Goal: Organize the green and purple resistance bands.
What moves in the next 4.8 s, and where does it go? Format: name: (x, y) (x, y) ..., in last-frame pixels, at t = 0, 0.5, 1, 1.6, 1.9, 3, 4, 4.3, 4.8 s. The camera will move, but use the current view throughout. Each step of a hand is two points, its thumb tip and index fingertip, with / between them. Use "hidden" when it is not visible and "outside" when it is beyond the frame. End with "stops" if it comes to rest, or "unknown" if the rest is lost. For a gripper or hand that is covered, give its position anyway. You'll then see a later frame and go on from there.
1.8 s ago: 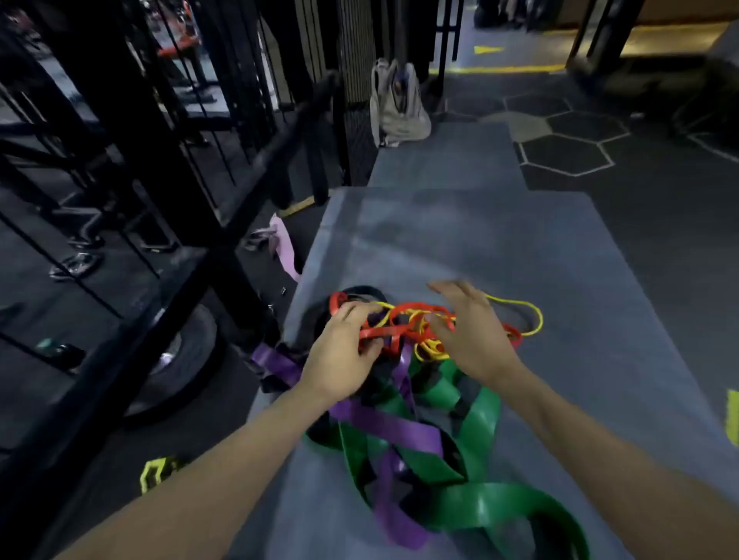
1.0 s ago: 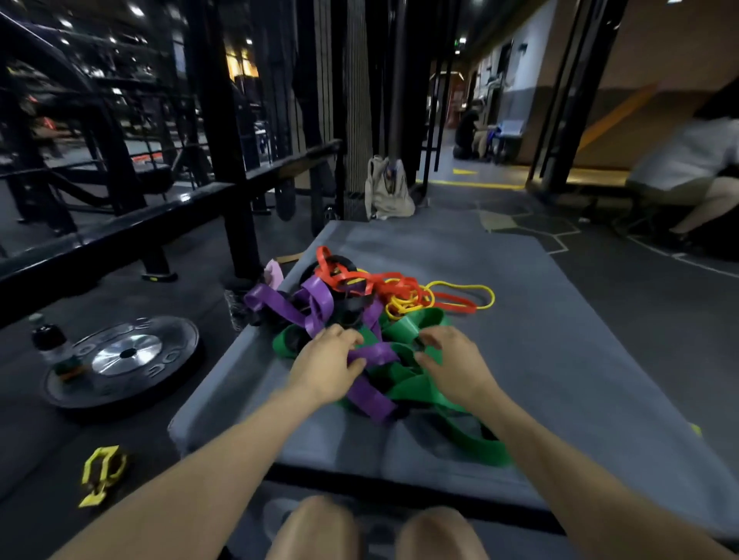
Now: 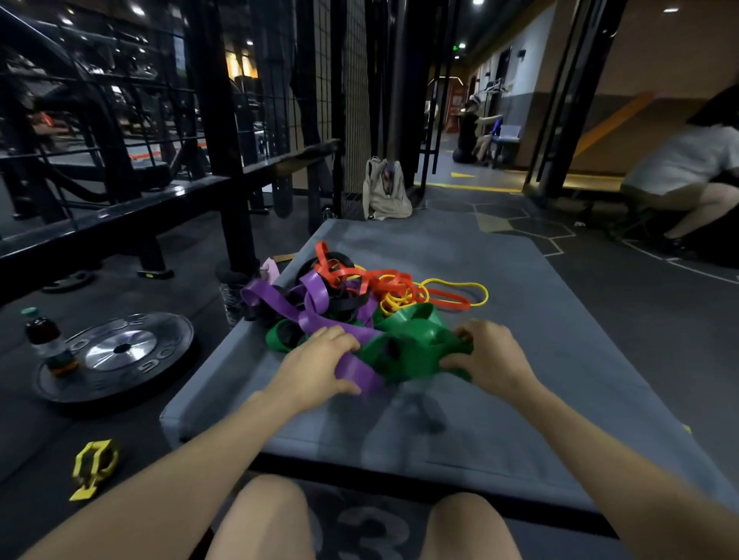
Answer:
green resistance band: (416, 344) (379, 312) (358, 339) (382, 355) (372, 365) (364, 345) (414, 307) (389, 269) (412, 325)
purple resistance band: (329, 326) (314, 288) (307, 290) (309, 337) (323, 328) (290, 313) (341, 286) (319, 251) (326, 307)
left hand: (362, 388)/(358, 345) (326, 290)/(313, 265) (326, 299)/(320, 273) (317, 342)/(309, 342) (335, 324)/(333, 298) (246, 285)/(236, 315) (336, 214)/(339, 214) (291, 159)/(296, 159) (301, 293)/(283, 287)
right hand: (440, 360)/(453, 342) (419, 300)/(429, 277) (367, 327)/(373, 279) (370, 335)/(374, 309) (367, 382)/(360, 347) (366, 361)/(376, 348) (450, 231)/(448, 232) (458, 183)/(449, 177) (466, 336)/(448, 332)

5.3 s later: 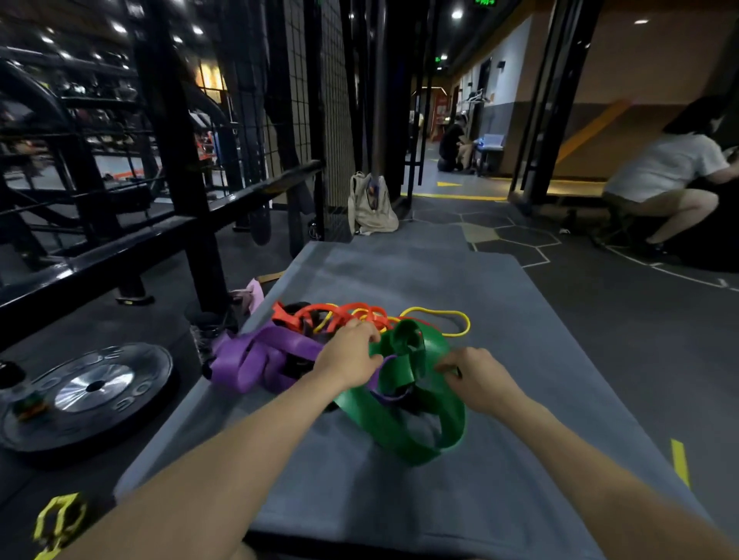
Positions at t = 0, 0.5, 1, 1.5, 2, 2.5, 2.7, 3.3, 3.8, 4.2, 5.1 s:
green resistance band: (410, 387) (405, 385) (382, 344) (385, 399) (379, 411) (390, 364) (402, 367) (389, 363) (398, 407) (397, 420) (351, 389)
purple resistance band: (271, 356) (286, 358) (266, 323) (287, 337) (297, 327) (327, 294) (352, 296) (347, 295) (374, 349) (384, 361) (316, 356)
left hand: (380, 356)/(376, 338) (385, 357)/(383, 357) (261, 230)/(269, 236) (323, 231)/(332, 229) (340, 215)/(341, 202) (351, 208)/(359, 202) (380, 256)/(378, 271) (377, 193)/(367, 203) (368, 329)/(355, 324) (360, 353)/(353, 353) (337, 283)/(336, 286)
right hand: (450, 374)/(433, 370) (410, 341)/(422, 325) (493, 299)/(496, 318) (368, 301)/(374, 299) (363, 257)/(366, 264) (412, 170)/(402, 177) (445, 162)/(433, 168) (465, 185)/(464, 165) (495, 282)/(485, 263) (476, 305)/(458, 280) (377, 351)/(370, 335)

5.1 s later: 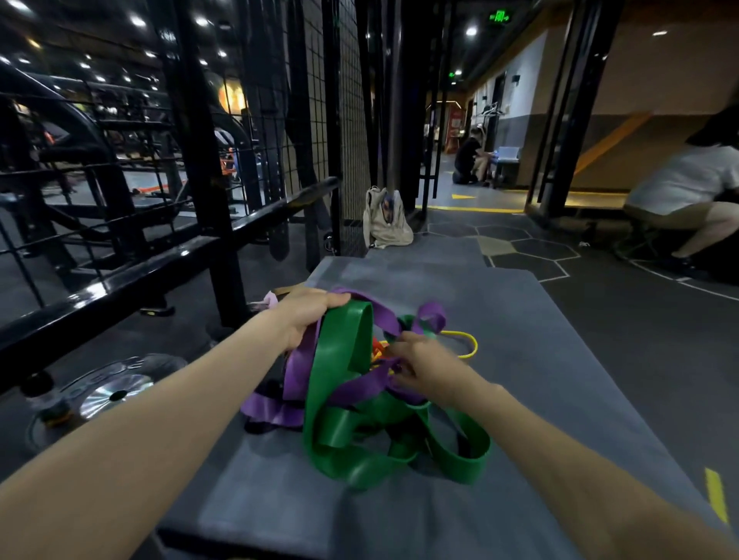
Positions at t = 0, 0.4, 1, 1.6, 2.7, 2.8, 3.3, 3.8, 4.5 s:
green resistance band: (369, 410) (364, 399) (380, 407) (362, 419) (492, 427) (492, 424) (494, 422) (544, 418) (535, 411)
purple resistance band: (335, 375) (304, 348) (344, 337) (369, 361) (440, 418) (437, 416) (450, 417) (432, 439) (410, 418)
left hand: (356, 303)/(355, 306) (329, 294)/(336, 300) (383, 332)/(371, 314) (362, 351)/(343, 339) (423, 450)/(421, 408) (431, 448)/(426, 403) (414, 458)/(407, 393) (351, 425)/(367, 372) (446, 416)/(442, 402)
right hand: (395, 372)/(388, 355) (383, 323)/(383, 316) (398, 288)/(392, 286) (378, 454)/(382, 393) (452, 498)/(483, 439) (426, 484)/(465, 431) (497, 436)/(504, 401) (595, 462)/(595, 389) (562, 475)/(554, 392)

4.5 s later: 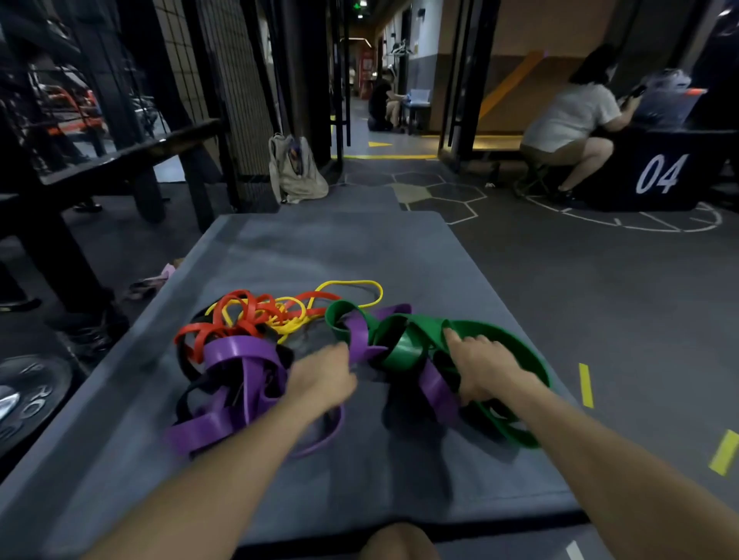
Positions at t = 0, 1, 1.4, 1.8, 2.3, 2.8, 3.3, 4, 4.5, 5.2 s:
green resistance band: (433, 346) (433, 328) (462, 320) (465, 313) (458, 322) (462, 336) (409, 346) (418, 352) (404, 322) (400, 356)
purple resistance band: (266, 387) (295, 406) (272, 418) (271, 400) (282, 348) (318, 411) stops
left hand: (346, 368)/(343, 354) (271, 412)/(277, 413) (373, 371)/(336, 345) (379, 393)/(363, 386) (254, 313)/(254, 301) (477, 333)/(476, 328) (321, 273)/(321, 281) (389, 371)/(391, 316) (383, 271)/(380, 272) (409, 321)/(417, 322)
right hand: (457, 402)/(450, 325) (434, 358)/(450, 301) (465, 290)/(488, 257) (484, 288)/(505, 264) (491, 271)/(490, 313) (481, 315)/(475, 334) (496, 323)/(506, 343) (520, 332)/(524, 351) (518, 326)/(518, 342) (432, 259)/(441, 268)

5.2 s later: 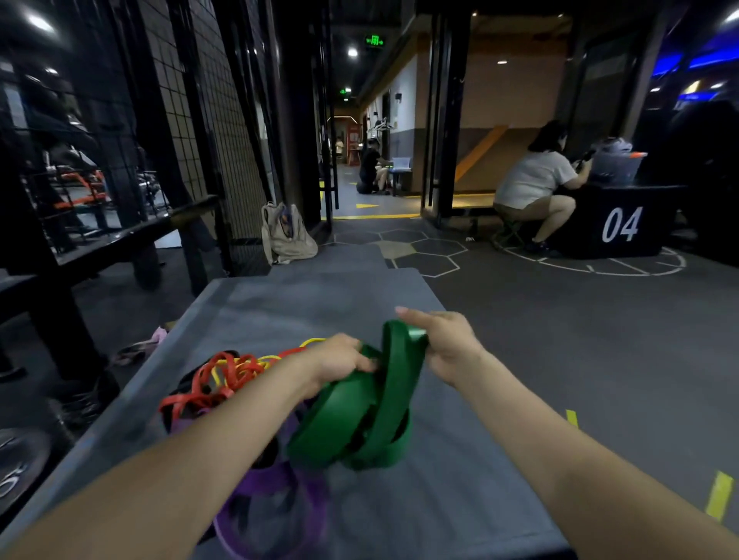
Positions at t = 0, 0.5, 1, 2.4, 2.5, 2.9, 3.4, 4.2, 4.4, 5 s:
green resistance band: (367, 404) (367, 399) (366, 376) (377, 398) (383, 398) (407, 413) (390, 369) (358, 452) (369, 449) (348, 425)
purple resistance band: (271, 485) (271, 485) (271, 485) (271, 485) (271, 485) (271, 485) (271, 485) (279, 436) (256, 433) (238, 433)
left hand: (375, 372)/(381, 372) (366, 330)/(385, 353) (329, 327)/(340, 331) (315, 349)/(331, 354) (320, 363)/(346, 352) (363, 336)/(365, 366) (327, 287)/(340, 298) (305, 452)/(315, 405) (347, 463)/(313, 447) (273, 342)/(293, 331)
right hand: (391, 316)/(399, 324) (399, 381)/(378, 320) (413, 329)/(412, 315) (480, 380)/(456, 349) (479, 380)/(461, 362) (471, 397)/(439, 383) (447, 353)/(435, 338) (429, 404)/(391, 380) (439, 409)/(410, 382) (418, 374)/(414, 370)

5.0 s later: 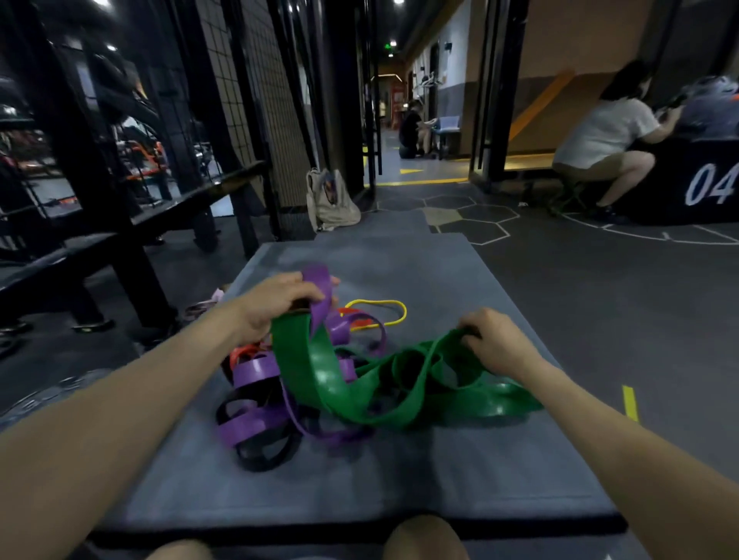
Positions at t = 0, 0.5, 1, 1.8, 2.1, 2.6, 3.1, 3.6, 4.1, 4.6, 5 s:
green resistance band: (393, 379) (418, 370) (430, 390) (414, 374) (412, 375) (412, 383) (392, 378) (386, 273) (376, 254) (398, 263) (454, 275)
purple resistance band: (294, 369) (311, 374) (365, 375) (345, 407) (349, 400) stops
left hand: (322, 297)/(341, 287) (386, 279)/(398, 265) (430, 319)/(432, 318) (359, 310)/(343, 306) (365, 311)/(358, 322) (377, 313)/(370, 319) (362, 325)/(354, 323) (397, 232)/(401, 213) (395, 210)/(388, 196) (434, 174)/(450, 191) (397, 298)/(380, 296)
right hand: (464, 336)/(460, 331) (423, 285)/(425, 276) (414, 271)/(412, 283) (473, 355)/(499, 345) (436, 363)/(474, 352) (420, 360)/(427, 364) (409, 361)/(419, 353) (402, 209)/(410, 195) (388, 209)/(393, 178) (377, 235)/(388, 204) (455, 252)/(467, 228)

